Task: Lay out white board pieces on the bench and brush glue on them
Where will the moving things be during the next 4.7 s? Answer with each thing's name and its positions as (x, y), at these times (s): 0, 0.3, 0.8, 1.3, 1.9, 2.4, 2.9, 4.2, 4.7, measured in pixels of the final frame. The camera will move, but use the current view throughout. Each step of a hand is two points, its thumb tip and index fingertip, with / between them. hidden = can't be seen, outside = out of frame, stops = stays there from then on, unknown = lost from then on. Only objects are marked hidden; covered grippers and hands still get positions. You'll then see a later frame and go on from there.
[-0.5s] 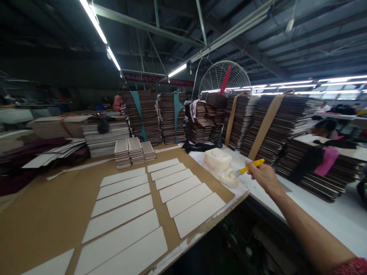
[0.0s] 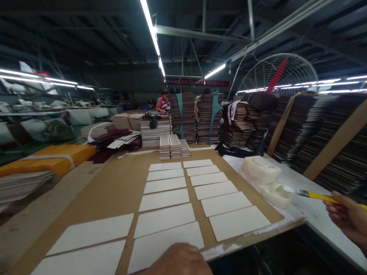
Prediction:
yellow-handled glue brush: (322, 198) (257, 174) (206, 154) (199, 159) (202, 159) (215, 157) (221, 156) (220, 163) (227, 160)
left hand: (213, 271)/outside (190, 190)/(192, 192) (182, 172)/(184, 172) (183, 172)/(184, 172) (183, 172)/(184, 173) (183, 172)/(184, 173) (183, 172)/(185, 172) (184, 177)/(190, 180) (183, 177)/(190, 180)

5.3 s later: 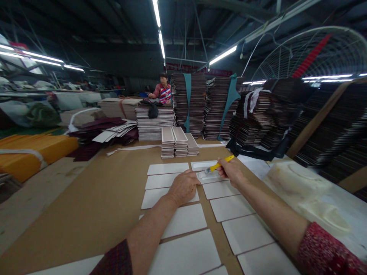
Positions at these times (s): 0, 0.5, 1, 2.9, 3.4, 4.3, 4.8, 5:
yellow-handled glue brush: (217, 166) (240, 164) (251, 164) (259, 173) (256, 180) (249, 197) (242, 197) (248, 193)
left hand: (194, 184)/(201, 188) (193, 184)/(201, 188) (194, 184)/(201, 188) (200, 197)/(207, 201) (205, 190)/(208, 189) (214, 233)/(219, 225) (216, 234)/(221, 228) (216, 234)/(221, 228)
right hand: (218, 158)/(218, 164) (240, 156)/(240, 162) (252, 156)/(252, 164) (255, 162)/(258, 169) unknown

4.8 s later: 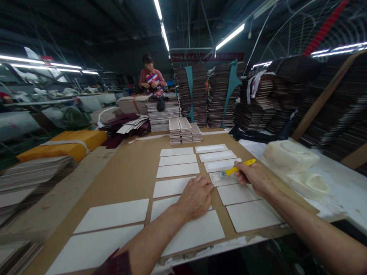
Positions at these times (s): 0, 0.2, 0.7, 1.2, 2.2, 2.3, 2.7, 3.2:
yellow-handled glue brush: (235, 170) (240, 167) (266, 165) (276, 166) (255, 183) (258, 183) (285, 181) (302, 181)
left hand: (210, 193)/(215, 190) (210, 193)/(215, 190) (210, 192)/(215, 191) (210, 192)/(215, 188) (218, 217)/(226, 210) stops
right hand: (235, 162)/(235, 170) (240, 160)/(241, 167) (264, 157)/(267, 166) (280, 158)/(280, 166) (255, 174)/(257, 183) (259, 174)/(260, 182) (285, 172)/(288, 183) (303, 174)/(305, 181)

